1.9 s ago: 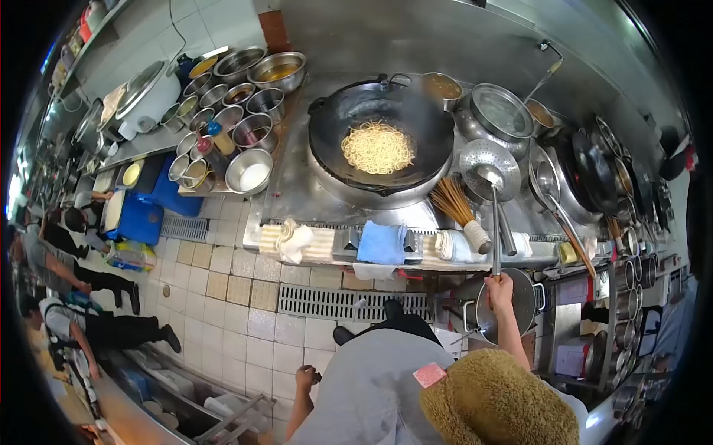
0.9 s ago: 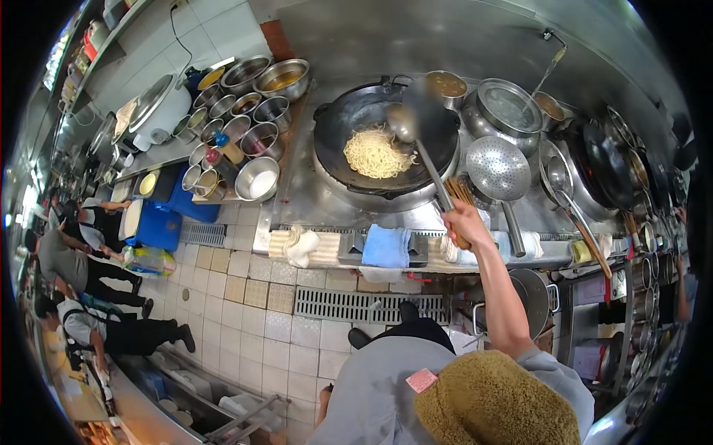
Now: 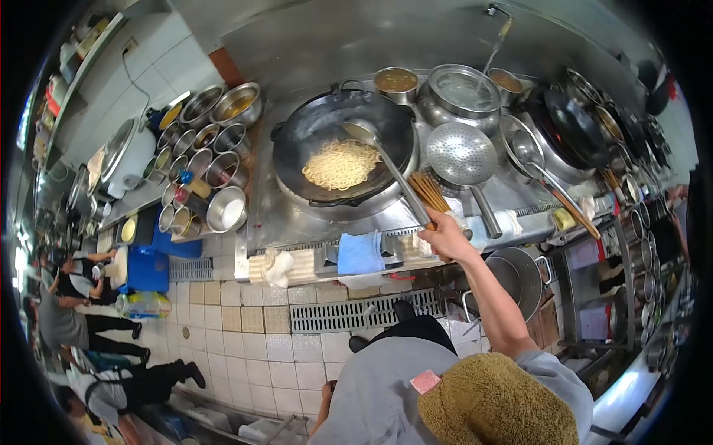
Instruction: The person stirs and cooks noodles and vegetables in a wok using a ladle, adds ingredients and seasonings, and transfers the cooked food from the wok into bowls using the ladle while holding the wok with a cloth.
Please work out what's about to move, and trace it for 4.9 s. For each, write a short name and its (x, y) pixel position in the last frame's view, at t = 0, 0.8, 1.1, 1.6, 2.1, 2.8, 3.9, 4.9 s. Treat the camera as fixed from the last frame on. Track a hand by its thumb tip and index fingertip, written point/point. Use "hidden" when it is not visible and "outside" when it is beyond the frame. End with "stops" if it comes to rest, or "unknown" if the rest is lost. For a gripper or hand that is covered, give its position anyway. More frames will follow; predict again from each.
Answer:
long steel ladle with wooden grip: (396, 172) (438, 201) (384, 209) (393, 196) (458, 172) hidden (428, 220) (466, 175)
left hand: (334, 382)/(334, 380) (330, 378)/(330, 376) (324, 362)/(324, 361) (332, 382)/(329, 378) (325, 361)/(324, 358) (336, 378)/(334, 375) (337, 378)/(337, 378) (337, 334)/(338, 336)
right hand: (420, 234)/(418, 208) (464, 279)/(465, 248) (440, 266)/(431, 237) (443, 253)/(440, 227) (467, 245)/(476, 222) (438, 223)/(441, 203) (351, 308)/(342, 294) (480, 262)/(478, 256)

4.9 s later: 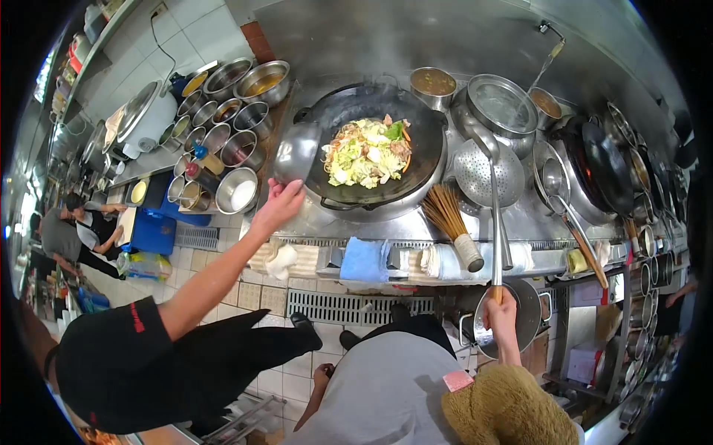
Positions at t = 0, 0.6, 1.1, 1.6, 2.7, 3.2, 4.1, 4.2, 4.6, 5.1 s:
long steel ladle with wooden grip: (494, 206) (395, 181) (379, 159) (385, 152) (374, 195) (377, 206) (380, 216) (384, 222) (405, 164) (368, 176)
large black wok: (370, 146) (370, 146) (370, 146) (370, 146) (361, 172) (365, 168) (368, 159) (367, 148) stops
white cloth: (281, 259) (281, 259) (286, 256) (312, 230) (336, 262) (341, 242) (344, 229) (347, 215) (351, 209) (313, 254)
left hand: (329, 333)/(329, 334) (285, 283)/(270, 267) (285, 265)/(280, 241) (298, 215)/(313, 220) (333, 247)/(337, 245) (337, 233)/(341, 234) (338, 220)/(341, 221) (343, 205)/(344, 206) (344, 197)/(349, 200) (304, 246)/(307, 239)
right hand: (487, 298)/(486, 291) (429, 258)/(430, 238) (405, 244)/(412, 226) (396, 244)/(406, 223) (426, 287)/(432, 256) (434, 291)/(439, 258) (446, 313)/(455, 276) (446, 309)/(454, 275) (412, 248)/(425, 227) (426, 232)/(418, 206)

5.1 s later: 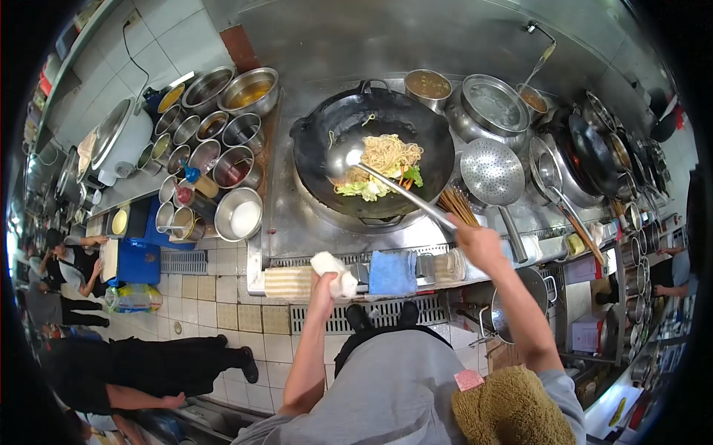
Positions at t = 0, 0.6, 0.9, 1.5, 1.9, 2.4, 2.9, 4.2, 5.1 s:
long steel ladle with wooden grip: (399, 190) (443, 221) (446, 197) (433, 192) (439, 201) (547, 253) (527, 329) (503, 235) (406, 211)
white cloth: (334, 274) (324, 279) stops
left hand: (333, 270)/(332, 260) (334, 295)/(316, 265) (374, 324)/(371, 312) (426, 312)/(427, 301) (431, 295)/(431, 284) (432, 289)/(430, 281) (431, 293)/(425, 288) (366, 330)/(363, 329) (336, 357)/(334, 354)
right hand: (458, 240)/(449, 216) (501, 291)/(503, 265) (453, 292)/(464, 266) (456, 277)/(461, 250) (464, 289)/(466, 272) (519, 337)/(522, 340) (504, 374)/(504, 379) (514, 328)/(507, 314) (462, 278)/(459, 253)

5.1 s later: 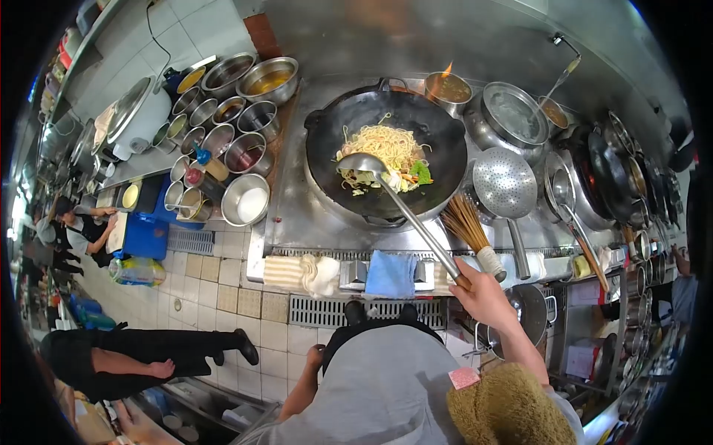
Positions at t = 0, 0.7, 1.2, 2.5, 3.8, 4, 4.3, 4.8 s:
long steel ladle with wooden grip: (409, 214) (410, 152) (421, 185) (471, 255) (442, 197) (422, 190) (395, 194) (418, 155)
large black wok: (385, 154) (385, 154) (385, 154) (390, 172) (388, 155) stops
left hand: (328, 351)/(326, 347) (328, 351)/(327, 350) (326, 341)/(326, 339) (415, 239)/(396, 248) (390, 240)/(384, 226) (367, 287)/(362, 273) (344, 310)/(341, 301) (336, 318)/(334, 315)
right hand: (458, 289)/(458, 262) (430, 215)/(434, 190) (487, 253)/(480, 224) (515, 334)/(517, 301) (462, 275)/(467, 248) (456, 280)/(463, 250) (431, 265)/(433, 237) (444, 223)/(450, 198)

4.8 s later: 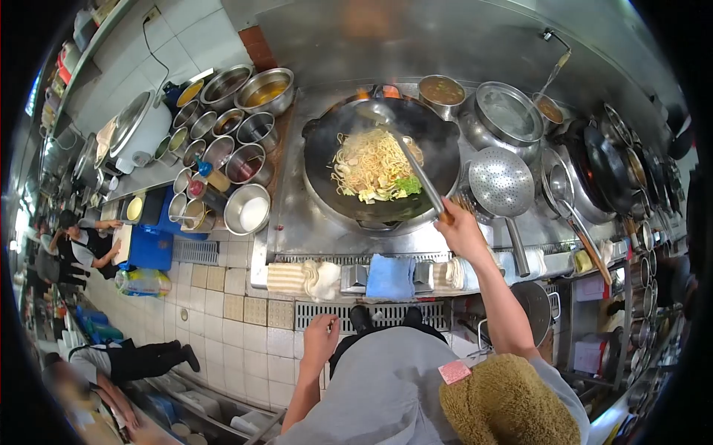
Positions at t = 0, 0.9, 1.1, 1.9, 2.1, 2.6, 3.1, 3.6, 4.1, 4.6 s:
long steel ladle with wooden grip: (410, 159) (388, 167) (405, 178) (395, 218) (388, 206) (396, 210) (384, 204) (466, 226) (561, 213) (581, 105)
swivel faucet spout: (565, 56) (565, 56) (565, 56) (565, 56) (565, 56) (565, 56) (565, 56) (565, 56) (565, 56) (553, 39)
left hand: (337, 321)/(336, 318) (348, 320)/(347, 314) (345, 323)/(343, 317) (351, 317)/(350, 311) (350, 319)/(348, 313) (355, 323)/(354, 318) (385, 318)/(383, 314) (436, 318)/(435, 298) stops
right hand: (438, 224)/(444, 200) (442, 223)/(434, 200) (466, 226)/(452, 204) (446, 287)/(440, 264) (428, 279)/(425, 255) (438, 291)/(439, 261) (421, 277)/(422, 252) (500, 317)/(503, 288) (553, 261)/(562, 245) (582, 153)/(586, 138)

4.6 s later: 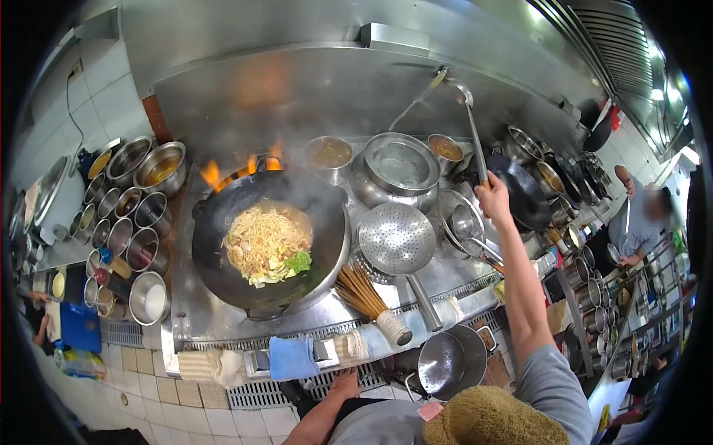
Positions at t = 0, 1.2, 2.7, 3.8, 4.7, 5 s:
long steel ladle with wooden grip: (476, 139) (405, 289) (403, 299) stops
dark sauce squeeze bottle with red cap: (114, 281) (114, 281) (108, 289) (170, 297) (151, 311) (100, 299)
left hand: (363, 386)/(353, 363) (357, 387)/(351, 368) (119, 298)/(110, 295) (169, 317)/(162, 287) (160, 314)/(150, 291) (108, 297)/(93, 286)
right hand: (479, 191)/(483, 174) (414, 365)/(424, 344) (429, 395)/(431, 398) (368, 422)/(382, 418) (369, 434)/(381, 432) (367, 431)/(376, 429)

